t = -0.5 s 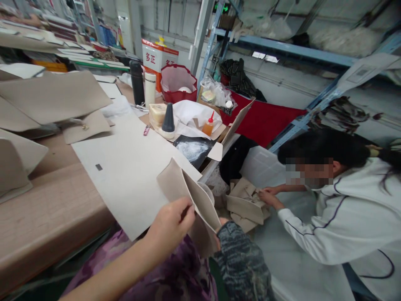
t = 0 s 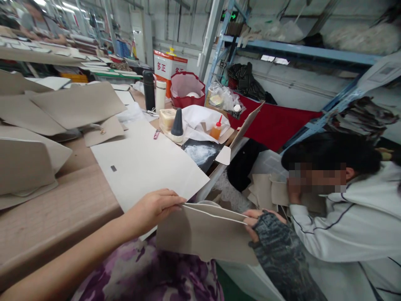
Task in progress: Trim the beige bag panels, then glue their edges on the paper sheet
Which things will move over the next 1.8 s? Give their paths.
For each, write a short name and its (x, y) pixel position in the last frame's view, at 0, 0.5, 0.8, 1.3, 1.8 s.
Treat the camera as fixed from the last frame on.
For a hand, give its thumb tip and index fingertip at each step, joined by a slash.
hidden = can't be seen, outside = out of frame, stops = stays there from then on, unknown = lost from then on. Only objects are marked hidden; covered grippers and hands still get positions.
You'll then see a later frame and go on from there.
beige layered bag panel: (207, 232) (199, 238) (193, 250) (180, 259) (176, 261)
left hand: (180, 205)/(187, 203) (187, 219)/(189, 224) (190, 222)/(192, 228) (178, 226)/(180, 232) (175, 229)/(176, 236)
right hand: (250, 223)/(243, 223) (242, 223)/(235, 224) (231, 226)/(226, 230) (225, 241)/(212, 238) (220, 247)/(206, 234)

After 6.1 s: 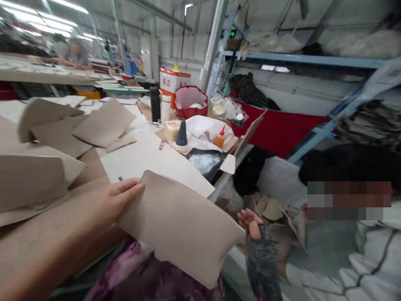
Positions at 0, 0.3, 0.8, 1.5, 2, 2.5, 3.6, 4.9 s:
beige layered bag panel: (179, 224) (196, 230) (213, 245) (221, 268) (219, 270) (226, 256) (244, 260) (236, 262)
left hand: (145, 186)/(147, 188) (179, 209)/(180, 211) (208, 182)/(213, 182) (245, 242)/(228, 244) (232, 235)/(224, 243) (233, 230)/(227, 240) (239, 220)/(242, 213) (237, 235)/(232, 241)
right hand: (247, 215)/(242, 204) (258, 247)/(251, 230) (235, 246)/(238, 252) (235, 249)/(227, 242) (240, 254)/(233, 259) (245, 249)/(247, 239) (270, 258)/(264, 247) (267, 240)/(263, 236)

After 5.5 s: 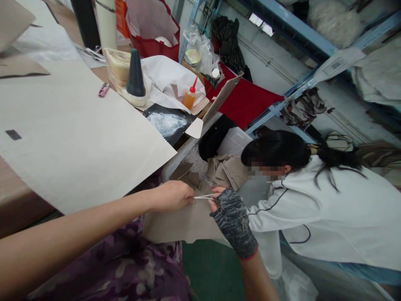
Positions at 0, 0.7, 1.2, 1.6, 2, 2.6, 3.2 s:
beige layered bag panel: (185, 221) (183, 220) (173, 223) (176, 224) (175, 228) (172, 228) (166, 230)
left hand: (191, 200)/(189, 205) (193, 202)/(191, 205) (188, 205)/(183, 211) (190, 204)/(184, 209) (192, 209)/(189, 215) (185, 208)/(182, 214) (175, 204)/(173, 210)
right hand: (213, 200)/(212, 197) (222, 206)/(219, 206) (219, 216)/(216, 202) (214, 214)/(210, 211) (208, 218)/(207, 216) (197, 214)/(196, 213) (187, 211)/(186, 214)

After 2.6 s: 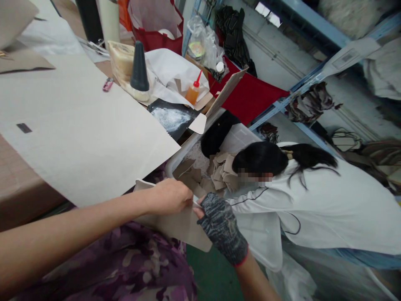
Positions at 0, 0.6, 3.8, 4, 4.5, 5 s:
beige layered bag panel: (13, 20) (13, 20) outside outside (77, 231) hidden
left hand: (188, 201)/(184, 206) (178, 196)/(176, 202) (44, 144)/(43, 150) outside/(4, 139) (150, 225)/(158, 225) (162, 194)/(147, 203)
right hand: (199, 206)/(198, 205) (189, 204)/(188, 206) unknown

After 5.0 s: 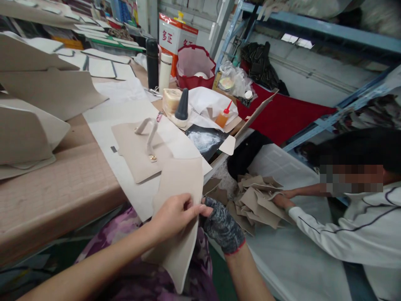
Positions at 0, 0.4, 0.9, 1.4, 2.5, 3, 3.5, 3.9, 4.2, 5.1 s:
beige layered bag panel: (177, 217) (180, 217) (180, 221) (178, 216) (222, 210) (220, 249) (213, 248) (223, 245) (226, 240) (210, 244)
left hand: (203, 207)/(189, 214) (197, 209)/(190, 217) (191, 217)/(186, 223) (181, 213)/(182, 219) (207, 204)/(210, 208) (224, 238)/(225, 243) (219, 229)/(220, 235) (207, 199)/(218, 188) (202, 213)/(211, 214) (207, 226)/(203, 230)
right hand: (201, 207)/(195, 209) (196, 211)/(190, 209) (195, 213)/(194, 216) (202, 219)/(203, 222) unknown

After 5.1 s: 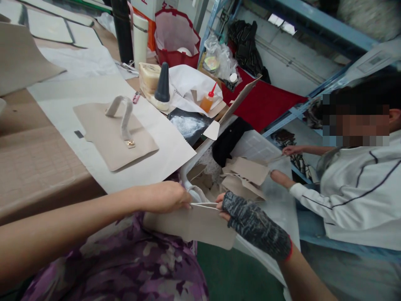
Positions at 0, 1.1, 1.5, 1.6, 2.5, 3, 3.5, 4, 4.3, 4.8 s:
beige layered bag panel: (191, 224) (185, 221) (184, 218) (182, 217) (185, 219) (183, 217) (184, 217) (183, 219) (186, 222) (178, 221)
left hand: (188, 208)/(185, 212) (195, 207)/(192, 208) (194, 205)/(191, 209) (193, 205)/(191, 209) (203, 206)/(204, 209) (203, 201)/(202, 206) (196, 199)/(195, 203) (199, 204)/(195, 208) (196, 201)/(192, 204) (191, 195)/(185, 201)
right hand: (223, 211)/(216, 206) (214, 211)/(207, 211) (225, 210)/(220, 199) (225, 210)/(220, 201) (220, 210)/(215, 208) (216, 211)/(214, 210) (214, 207)/(212, 201) (208, 207)/(204, 207) (211, 208)/(209, 210) (206, 205)/(206, 208)

